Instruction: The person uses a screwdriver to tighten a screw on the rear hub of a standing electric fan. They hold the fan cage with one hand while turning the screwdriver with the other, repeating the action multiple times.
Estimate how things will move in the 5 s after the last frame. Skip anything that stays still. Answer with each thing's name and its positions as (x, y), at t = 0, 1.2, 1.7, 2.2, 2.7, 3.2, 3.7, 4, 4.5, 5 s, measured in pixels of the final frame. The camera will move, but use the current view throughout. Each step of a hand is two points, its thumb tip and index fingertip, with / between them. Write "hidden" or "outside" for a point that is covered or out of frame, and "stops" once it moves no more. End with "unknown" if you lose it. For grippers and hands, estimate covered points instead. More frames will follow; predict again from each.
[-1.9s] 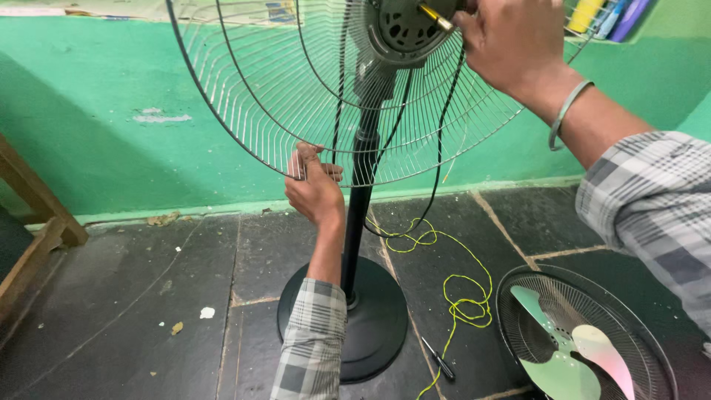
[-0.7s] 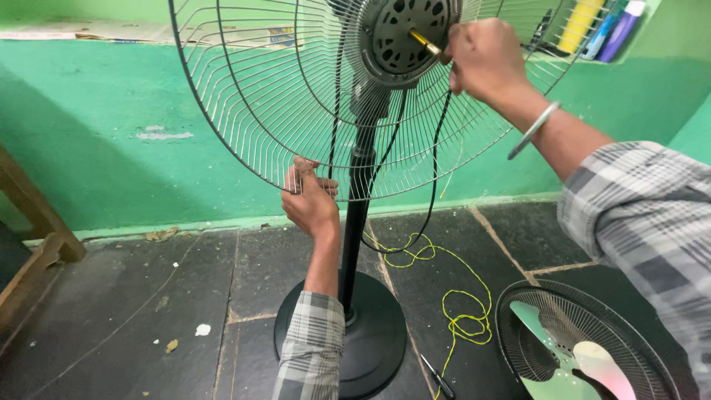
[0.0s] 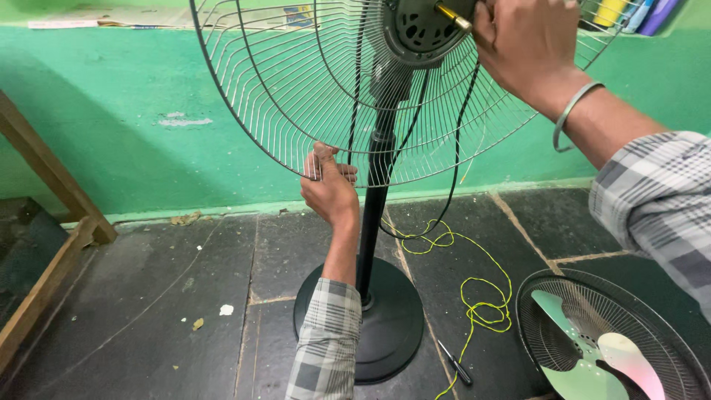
small metal screw: hidden hidden hidden hidden hidden hidden (355, 284) (366, 272) (390, 247) (423, 211)
left hand: (319, 142)/(339, 151) (321, 141)/(340, 152) (320, 141)/(338, 152) (313, 145)/(334, 154) (357, 222)/(344, 217) (339, 234)/(330, 237) (369, 245)/(361, 240) (432, 214)/(422, 214) (441, 220)/(459, 201) (419, 208)/(440, 197)

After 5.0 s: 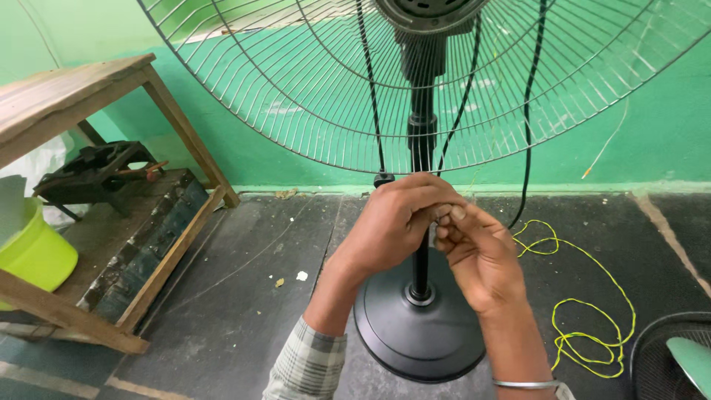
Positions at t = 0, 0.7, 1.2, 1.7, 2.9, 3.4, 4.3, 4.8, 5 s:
small metal screw: (448, 214) (450, 196) (431, 205) hidden (446, 20) (447, 23) hidden hidden (447, 26)
left hand: (434, 211)/(460, 200) (448, 189)/(455, 182) (426, 199)/(429, 189) (357, 134)/(355, 144) (279, 114)/(277, 130) stops
right hand: (462, 214)/(453, 207) (461, 202)/(455, 197) (442, 209)/(438, 203) (433, 192)/(432, 186) (457, 33)/(457, 33) (458, 36)/(461, 41) (448, 18)/(455, 48) (440, 28)/(460, 38) (442, 37)/(462, 39)

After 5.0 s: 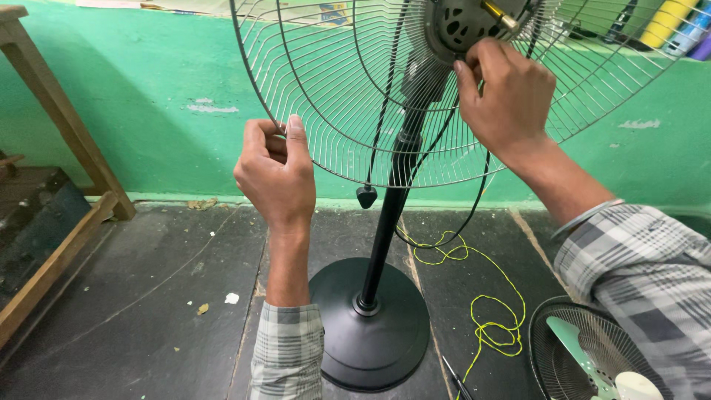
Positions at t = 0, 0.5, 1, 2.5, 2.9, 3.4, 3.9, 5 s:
right hand: (458, 67)/(474, 72) (455, 60)/(462, 75) (459, 66)/(476, 71) (454, 64)/(482, 76) (461, 57)/(481, 64) (463, 54)/(485, 68) (461, 57)/(488, 72) (468, 68)/(484, 59)

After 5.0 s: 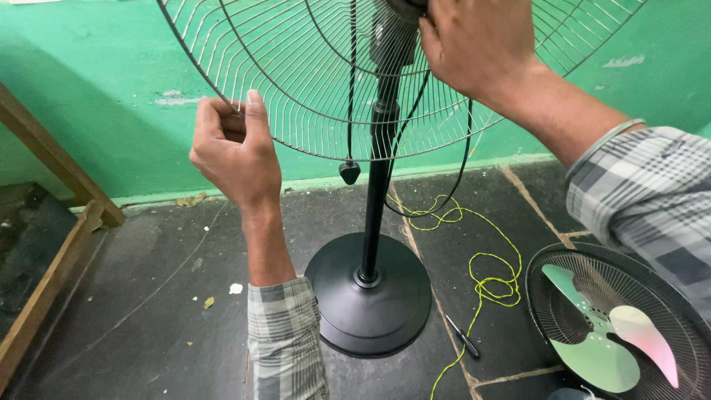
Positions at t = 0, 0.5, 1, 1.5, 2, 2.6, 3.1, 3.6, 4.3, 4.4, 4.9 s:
black-handled screwdriver: (463, 337) (463, 337) (463, 337) (463, 337) (465, 327) (431, 304) (408, 228) (479, 143) outside outside outside
left hand: (251, 90)/(247, 117) (252, 91)/(248, 119) (235, 111)/(255, 134) (269, 173)/(280, 196) (229, 153)/(278, 154) (221, 132)/(254, 124) (241, 116)/(250, 124) (309, 118)/(313, 122) (293, 114)/(315, 125) stops
right hand: (429, 23)/(444, 12) (424, 37)/(445, 13) (437, 34)/(447, 36) (425, 281)/(441, 283) (456, 326)/(456, 315) (420, 306)/(421, 302) (410, 242)/(400, 220) (462, 158)/(456, 111) outside outside outside

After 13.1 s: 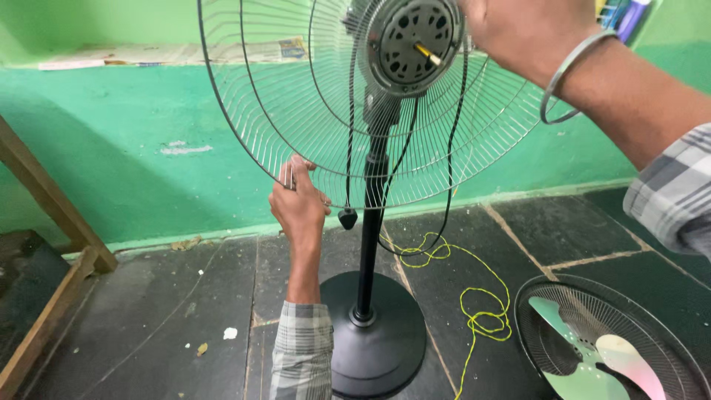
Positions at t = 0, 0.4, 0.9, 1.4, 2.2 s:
right hand: (458, 6)/(488, 6) (451, 12)/outside (455, 14)/outside (459, 21)/outside (450, 18)/outside

